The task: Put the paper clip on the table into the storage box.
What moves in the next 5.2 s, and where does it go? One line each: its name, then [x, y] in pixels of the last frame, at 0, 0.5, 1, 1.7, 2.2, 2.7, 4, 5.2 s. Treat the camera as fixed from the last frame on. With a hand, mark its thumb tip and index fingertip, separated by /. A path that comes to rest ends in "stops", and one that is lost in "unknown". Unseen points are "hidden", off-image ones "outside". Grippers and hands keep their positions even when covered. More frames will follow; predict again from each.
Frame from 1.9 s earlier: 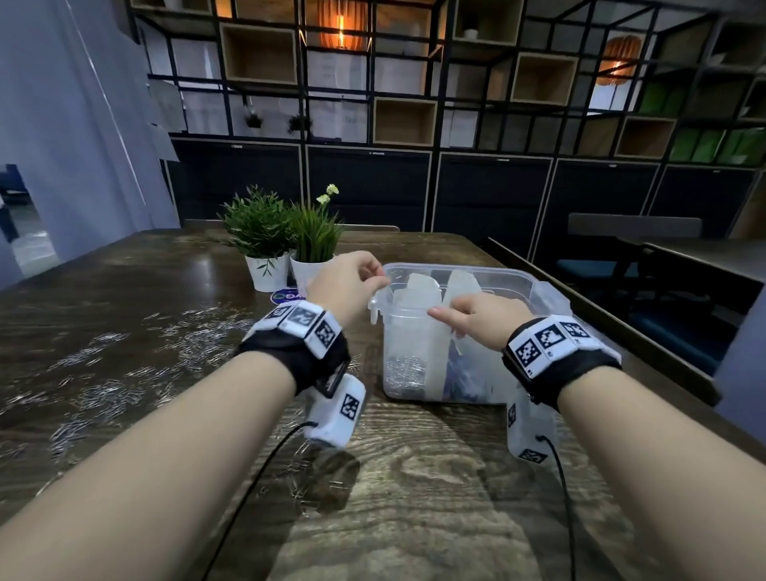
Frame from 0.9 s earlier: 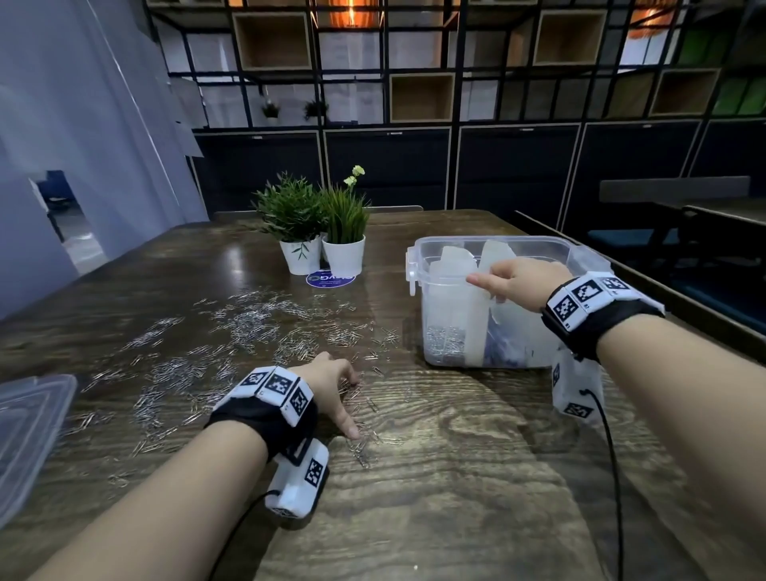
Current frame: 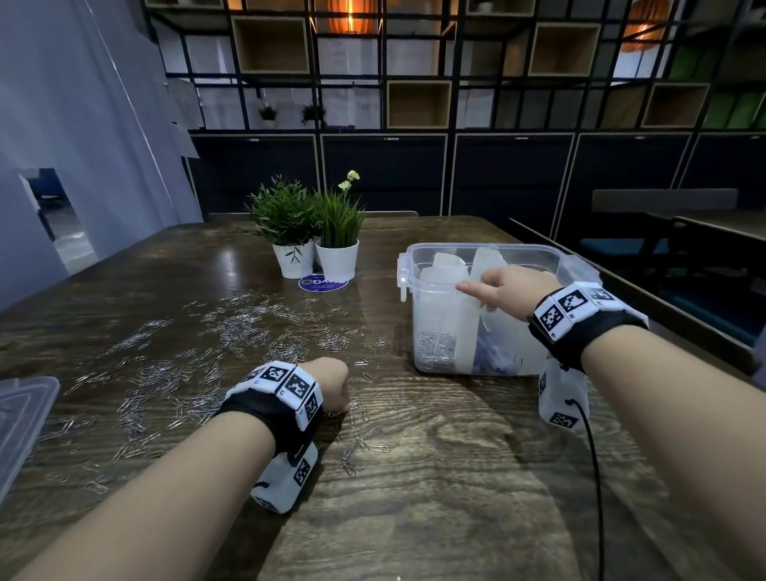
left hand: [348, 403]/[330, 402] [395, 255]/[393, 262] [356, 287]/[352, 281] [291, 400]/[284, 344] [296, 362]/[286, 352] [288, 354]/[281, 360] [420, 243]/[416, 248] [340, 437]/[331, 395]
right hand: [457, 280]/[484, 304] [457, 281]/[484, 305] [458, 281]/[482, 301] [341, 384]/[341, 331] [334, 361]/[329, 346] [345, 352]/[349, 355] [468, 247]/[467, 270] [390, 417]/[379, 377]

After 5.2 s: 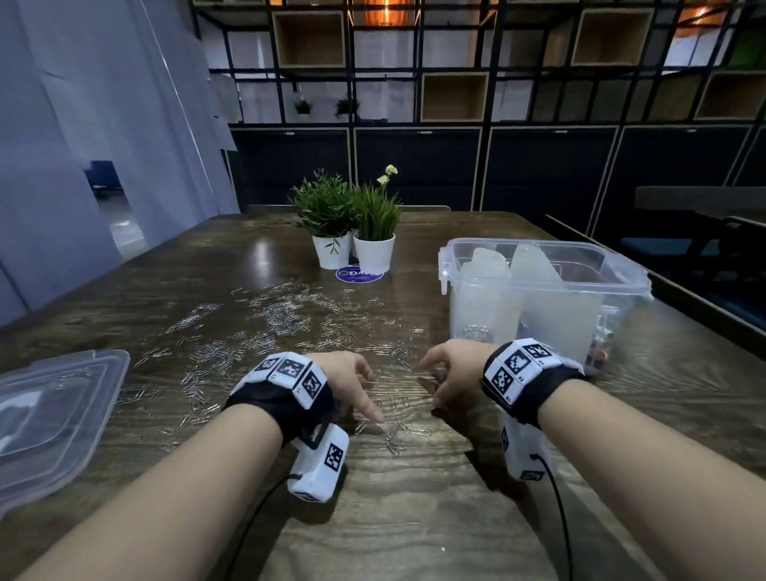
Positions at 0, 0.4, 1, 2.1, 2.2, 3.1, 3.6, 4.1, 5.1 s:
left hand: [383, 419]/[373, 380] [352, 411]/[351, 391] [361, 401]/[354, 393] [338, 409]/[336, 394] [338, 405]/[336, 395] [336, 398]/[334, 394] [339, 361]/[337, 364] [395, 292]/[393, 294] [367, 387]/[357, 377]
right hand: [430, 403]/[418, 365] [433, 400]/[427, 394] [440, 398]/[431, 395] [405, 395]/[398, 399] [402, 396]/[398, 403] [394, 401]/[396, 401] [404, 360]/[404, 366] [468, 263]/[472, 270] [449, 430]/[448, 403]

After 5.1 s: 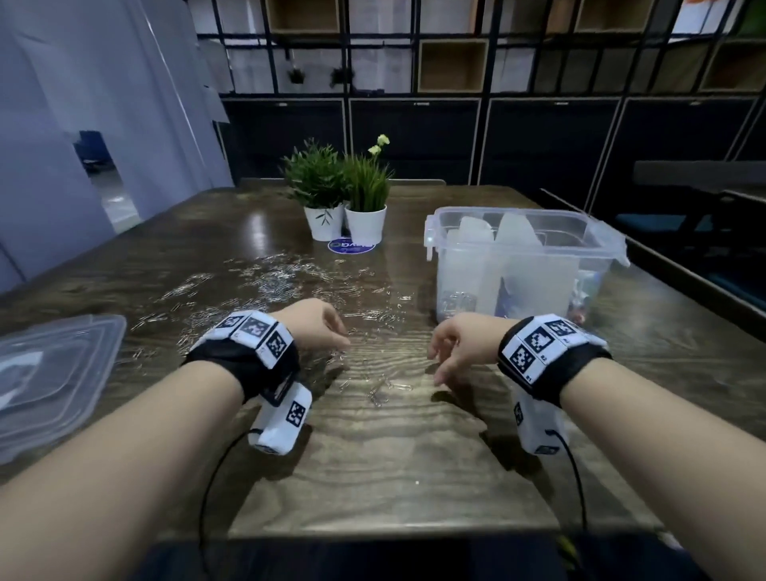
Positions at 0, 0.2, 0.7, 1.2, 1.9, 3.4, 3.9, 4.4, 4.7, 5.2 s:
left hand: [353, 345]/[344, 337] [332, 390]/[320, 366] [330, 380]/[324, 366] [336, 369]/[322, 346] [346, 347]/[325, 347] [314, 370]/[311, 359] [315, 368]/[312, 363] [315, 362]/[307, 360] [315, 362]/[304, 362] [354, 289]/[349, 295]
right hand: [429, 384]/[429, 360] [404, 393]/[406, 376] [399, 378]/[407, 379] [374, 385]/[380, 374] [379, 375]/[383, 379] [383, 391]/[384, 388] [365, 392]/[360, 371] [366, 389]/[365, 385] [366, 388]/[366, 387] [428, 237]/[432, 240]

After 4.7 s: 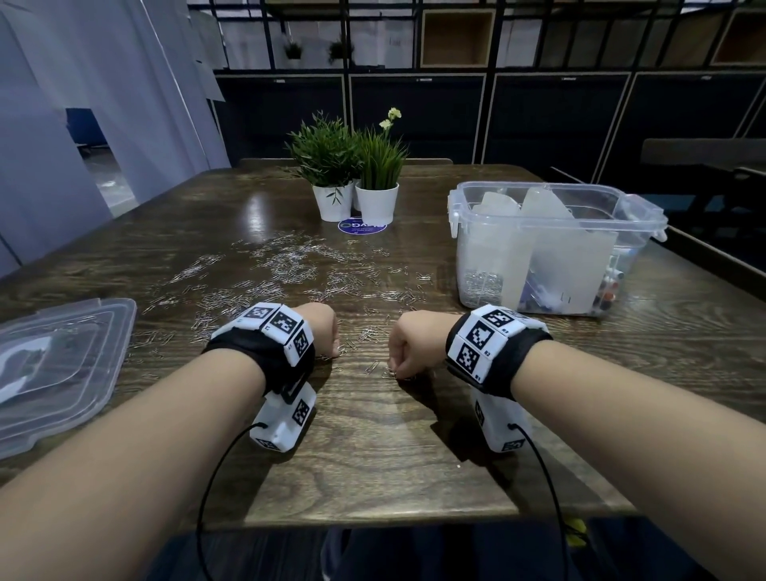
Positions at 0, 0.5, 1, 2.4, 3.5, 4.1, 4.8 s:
left hand: [338, 344]/[326, 345] [380, 267]/[374, 275] [436, 209]/[432, 216] [435, 285]/[417, 270] [425, 265]/[411, 271] [423, 290]/[415, 291] [420, 290]/[420, 292]
right hand: [394, 370]/[394, 369] [461, 211]/[465, 214] [513, 179]/[513, 206] [507, 203]/[542, 227] [504, 199]/[531, 227] [505, 206]/[532, 235] [506, 207]/[532, 235]

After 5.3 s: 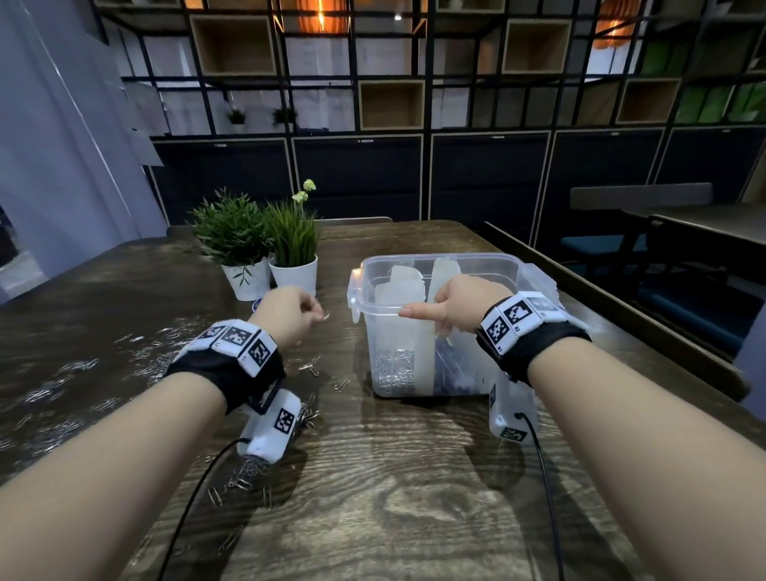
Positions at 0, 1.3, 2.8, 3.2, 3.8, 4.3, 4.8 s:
left hand: [322, 312]/[321, 319] [303, 412]/[296, 410] [276, 438]/[257, 400] [273, 430]/[258, 405] [275, 416]/[262, 410] [268, 422]/[242, 427] [265, 422]/[242, 425]
right hand: [399, 306]/[442, 331] [401, 318]/[445, 341] [394, 321]/[422, 322] [300, 401]/[304, 364] [304, 435]/[309, 417] [311, 431]/[305, 425] [314, 433]/[318, 433]

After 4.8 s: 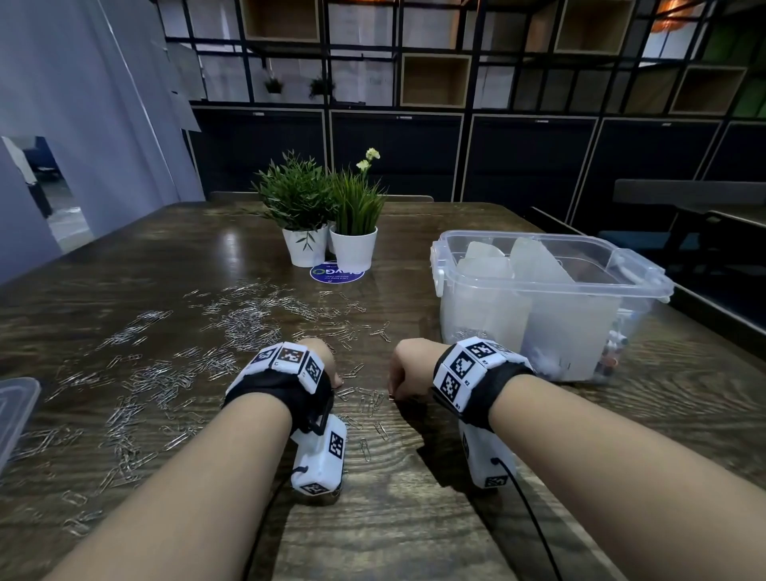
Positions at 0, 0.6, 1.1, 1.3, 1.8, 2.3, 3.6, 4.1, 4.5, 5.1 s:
silver paper clip: hidden hidden hidden hidden hidden hidden hidden hidden [390, 247] [479, 254]
left hand: [340, 382]/[315, 383] [337, 377]/[316, 376] [335, 375]/[322, 380] [340, 352]/[331, 361] [480, 253]/[481, 266] [349, 334]/[332, 320] [281, 370]/[259, 366] [270, 366]/[263, 366] [321, 334]/[316, 333] [435, 254]/[429, 257]
right hand: [397, 395]/[399, 396] [473, 240]/[472, 245] [500, 239]/[498, 258] [510, 267]/[525, 296] [502, 268]/[529, 296] [503, 270]/[523, 282] [320, 364]/[309, 359] [345, 366]/[338, 356] [401, 257]/[398, 248] [491, 248]/[482, 250]

